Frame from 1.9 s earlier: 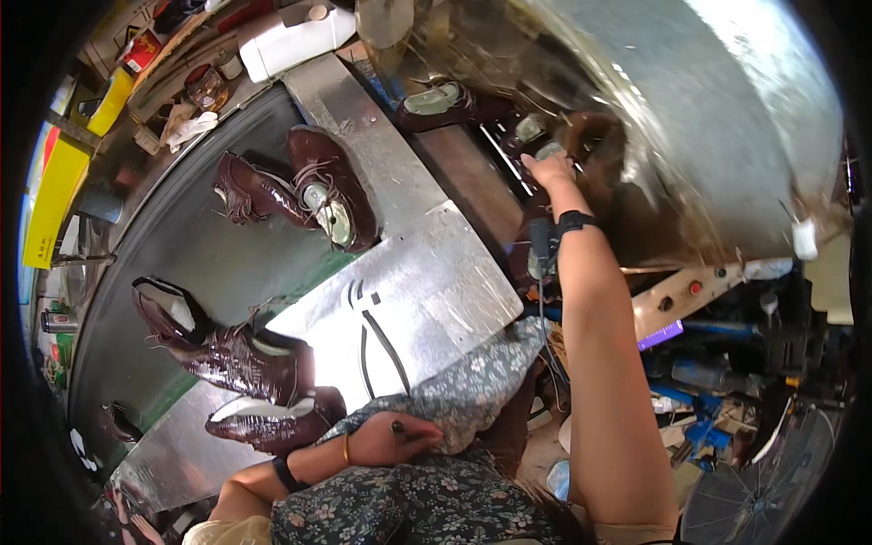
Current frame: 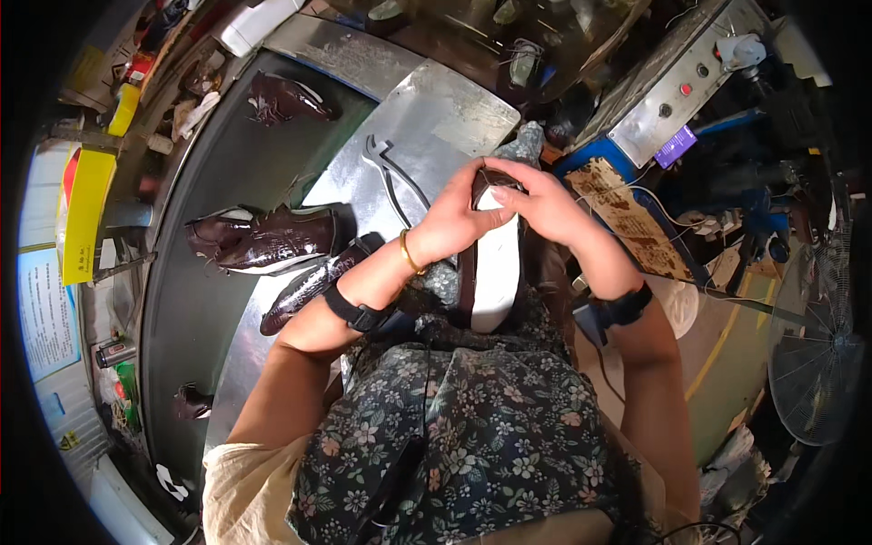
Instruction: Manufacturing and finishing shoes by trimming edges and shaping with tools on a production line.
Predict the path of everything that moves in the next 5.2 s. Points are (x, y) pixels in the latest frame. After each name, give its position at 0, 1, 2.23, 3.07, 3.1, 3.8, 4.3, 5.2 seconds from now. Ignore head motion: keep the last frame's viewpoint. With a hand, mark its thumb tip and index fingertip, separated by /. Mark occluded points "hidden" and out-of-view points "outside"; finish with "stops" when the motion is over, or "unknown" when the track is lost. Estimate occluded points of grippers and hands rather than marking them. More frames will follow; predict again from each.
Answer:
glossy brown shoe with white insole: (805, 227) (805, 227) (805, 227) (805, 227) (805, 227) (804, 212) (508, 296) hidden
glossy brown shoe with white insole: (493, 252) (501, 282) (484, 251) (497, 263) (498, 261) (400, 175) (395, 185) (439, 171)
left hand: (509, 217)/(485, 165) (499, 235)/(493, 199) (476, 230)/(463, 217) (499, 289)/(471, 229) (499, 292)/(473, 230) (443, 279)/(449, 249) (523, 255)/(496, 208) (430, 154)/(419, 135)
right hand: (496, 197)/(486, 166) (541, 253)/(523, 248) (498, 235)/(513, 207) (563, 151)/(501, 172) (568, 147)/(501, 166) (777, 219)/(803, 213) (595, 294)/(588, 206) (484, 222)/(482, 155)

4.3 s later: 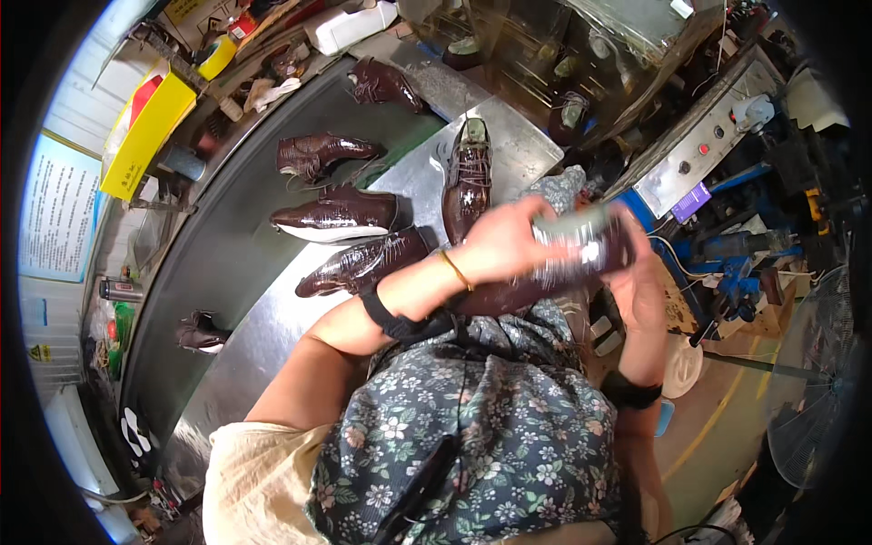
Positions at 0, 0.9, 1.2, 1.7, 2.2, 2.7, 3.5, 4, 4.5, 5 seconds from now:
glossy brown shoe with white insole: (467, 177) (513, 170) (750, 206) (798, 245) (792, 238) (792, 270) stops
glossy brown shoe with white insole: (365, 263) (365, 263) (365, 263) (365, 263) (361, 270) (394, 262) (526, 261) (524, 263) (514, 283) (522, 276)
left hand: (564, 246)/(543, 214) (498, 160)/(486, 149) (477, 259)/(494, 219) (381, 245)/(377, 212) (393, 299)/(387, 248) (381, 301)/(362, 269) (549, 188)/(549, 187) (544, 237)/(547, 176) (535, 232)/(534, 211) (541, 226)/(530, 200)
right hand: (622, 274)/(616, 218) (535, 218)/(535, 174) (724, 273)/(754, 233) (784, 277)/(803, 249) (779, 250)/(797, 241) (737, 204)/(744, 184) (543, 209)/(547, 192) (542, 271)/(544, 248) (542, 254)/(517, 257) (536, 267)/(534, 251)

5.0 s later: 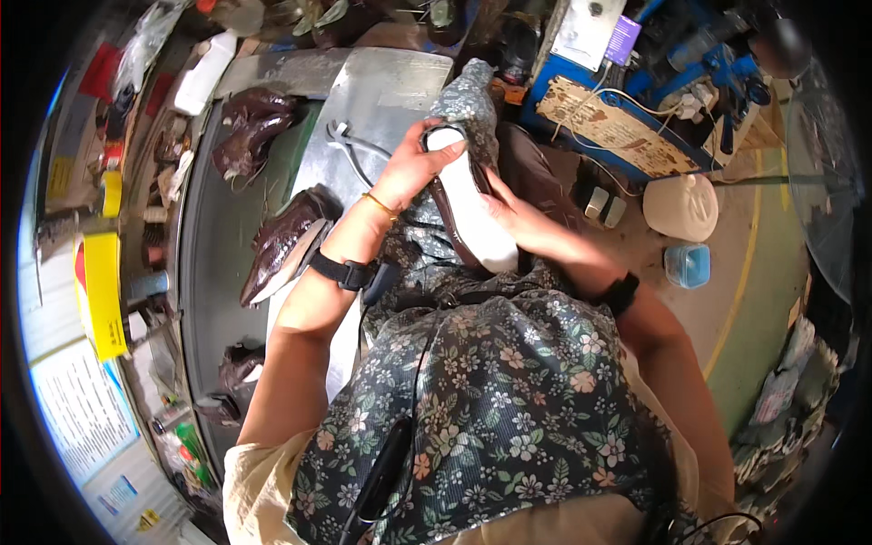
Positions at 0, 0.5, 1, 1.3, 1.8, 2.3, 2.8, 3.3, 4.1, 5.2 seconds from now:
glossy brown shoe with white insole: (470, 202) (452, 197) (437, 183) (459, 183) (455, 198) (372, 262) (495, 241) (481, 246) (496, 243) (439, 254)
metal lasting pliers: (354, 150) (354, 150) (354, 150) (354, 150) (354, 150) (384, 147) (579, 223) (527, 244) (529, 262) (370, 172)
left hand: (458, 143)/(437, 123) (416, 195)/(406, 177) (423, 142)/(405, 144) (434, 164)/(419, 157) (443, 104)/(435, 119) (326, 257)/(280, 242) (502, 251)/(491, 216) (484, 249)/(485, 217) (503, 247)/(496, 213) (406, 302)/(418, 243)
right hand: (477, 186)/(472, 168) (467, 193)/(464, 160) (445, 170)/(454, 148) (467, 176)/(475, 150) (441, 98)/(444, 104) (376, 162)/(383, 145) (586, 250)/(577, 242) (548, 272)/(545, 277) (549, 290)/(560, 277) (394, 189)/(393, 174)

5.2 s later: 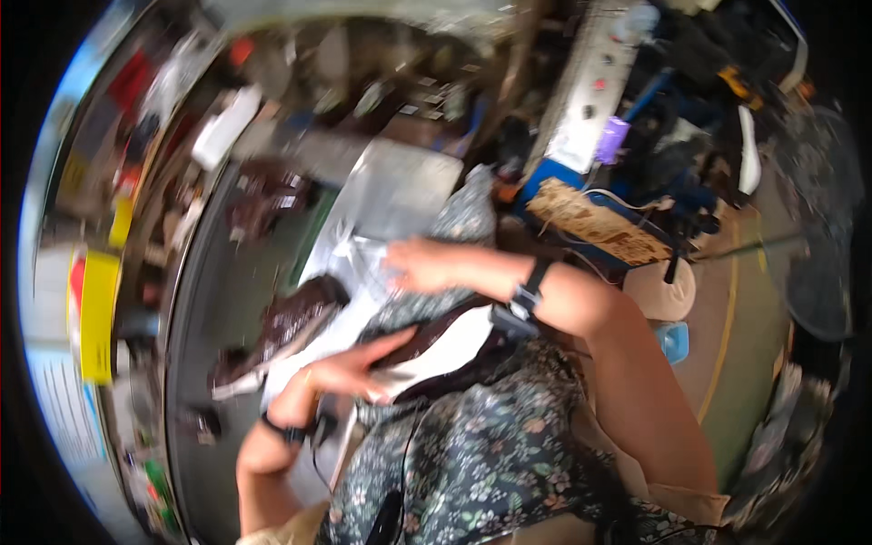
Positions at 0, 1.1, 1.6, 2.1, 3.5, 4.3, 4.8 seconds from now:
glossy brown shoe with white insole: (741, 150) (576, 199) (456, 294) (521, 328) (376, 99) stops
glossy brown shoe with white insole: (439, 352) (378, 262) (378, 262) (386, 246) (666, 227) (738, 136) (733, 102)
metal lasting pliers: (375, 266) (336, 260) stops
left hand: (407, 392)/(418, 339) (489, 254)/(442, 198) (468, 269)/(441, 213) (414, 224)/(376, 197) (427, 333)/(430, 314) (430, 337)/(435, 323) (298, 353)/(263, 317)
right hand: (398, 287)/(397, 271) (567, 271)/(612, 219) (443, 228)/(438, 212) (584, 302)/(554, 295) (668, 263)/(680, 223) (718, 155)/(736, 129) (727, 110)/(734, 92)

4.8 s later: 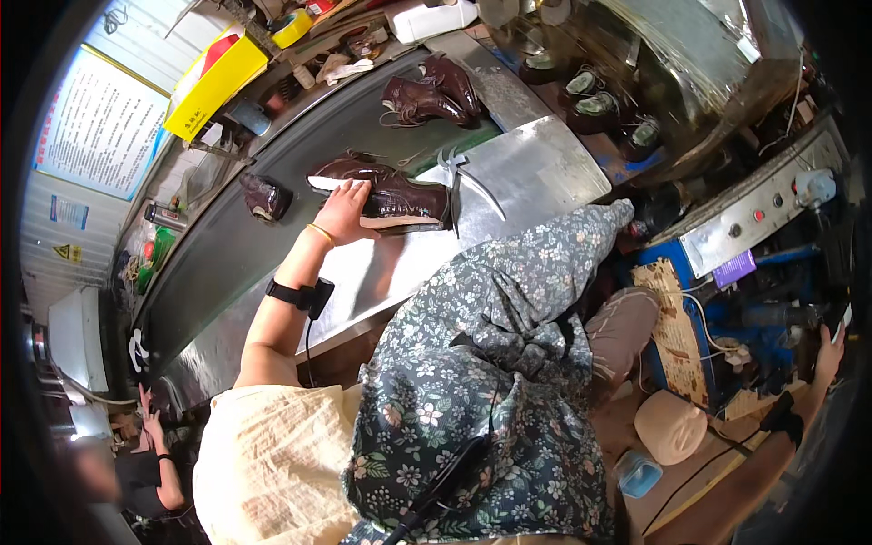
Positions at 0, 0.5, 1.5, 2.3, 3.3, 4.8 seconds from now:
glossy brown shoe with white insole: (837, 324) (832, 335) (811, 376) stops
glossy brown shoe with white insole: (422, 104) (432, 100) (552, 307) (543, 299) (534, 268) (532, 351)
metal lasting pliers: (466, 184) (466, 184) (466, 184) (466, 184) (466, 184) (486, 188)
left hand: (373, 232)/(367, 182) (450, 117)/(469, 107) (576, 238)/(579, 239) (568, 257)/(576, 238) (554, 225)/(538, 215) (543, 356)/(564, 339)
right hand: (829, 326)/(843, 317) (809, 340)/(823, 328) (566, 258)/(577, 241) (569, 282)/(565, 282) (539, 264)/(553, 261) (497, 229)/(511, 207)

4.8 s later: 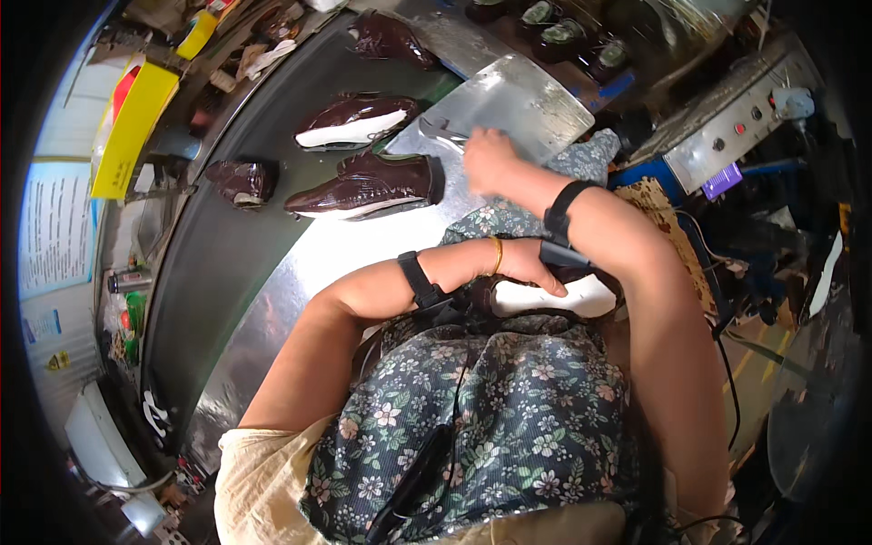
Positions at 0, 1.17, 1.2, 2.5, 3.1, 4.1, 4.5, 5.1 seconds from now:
glossy brown shoe with white insole: (820, 275) (820, 275) (820, 275) (820, 275) (820, 275) (824, 256) (552, 208) (602, 120)
glossy brown shoe with white insole: (548, 296) (554, 303) (556, 305) (579, 233) (532, 234) (475, 181) (478, 176) (482, 169)
metal lasting pliers: (452, 139) (593, 315) (596, 318) (469, 125) stops
left hand: (559, 298)/(572, 274) (600, 286)/(585, 299) (602, 293)/(587, 302) (543, 152)/(567, 145) (570, 153)/(558, 154) (532, 278)/(539, 252) (526, 121)/(571, 143) (500, 182)/(479, 130)
right hand: (473, 178)/(481, 152) (599, 334)/(609, 335) (602, 338)/(612, 340) (618, 241)/(595, 252) (584, 131)/(561, 135) (791, 247)/(821, 240) (594, 255)/(620, 177) (625, 151)/(627, 133)

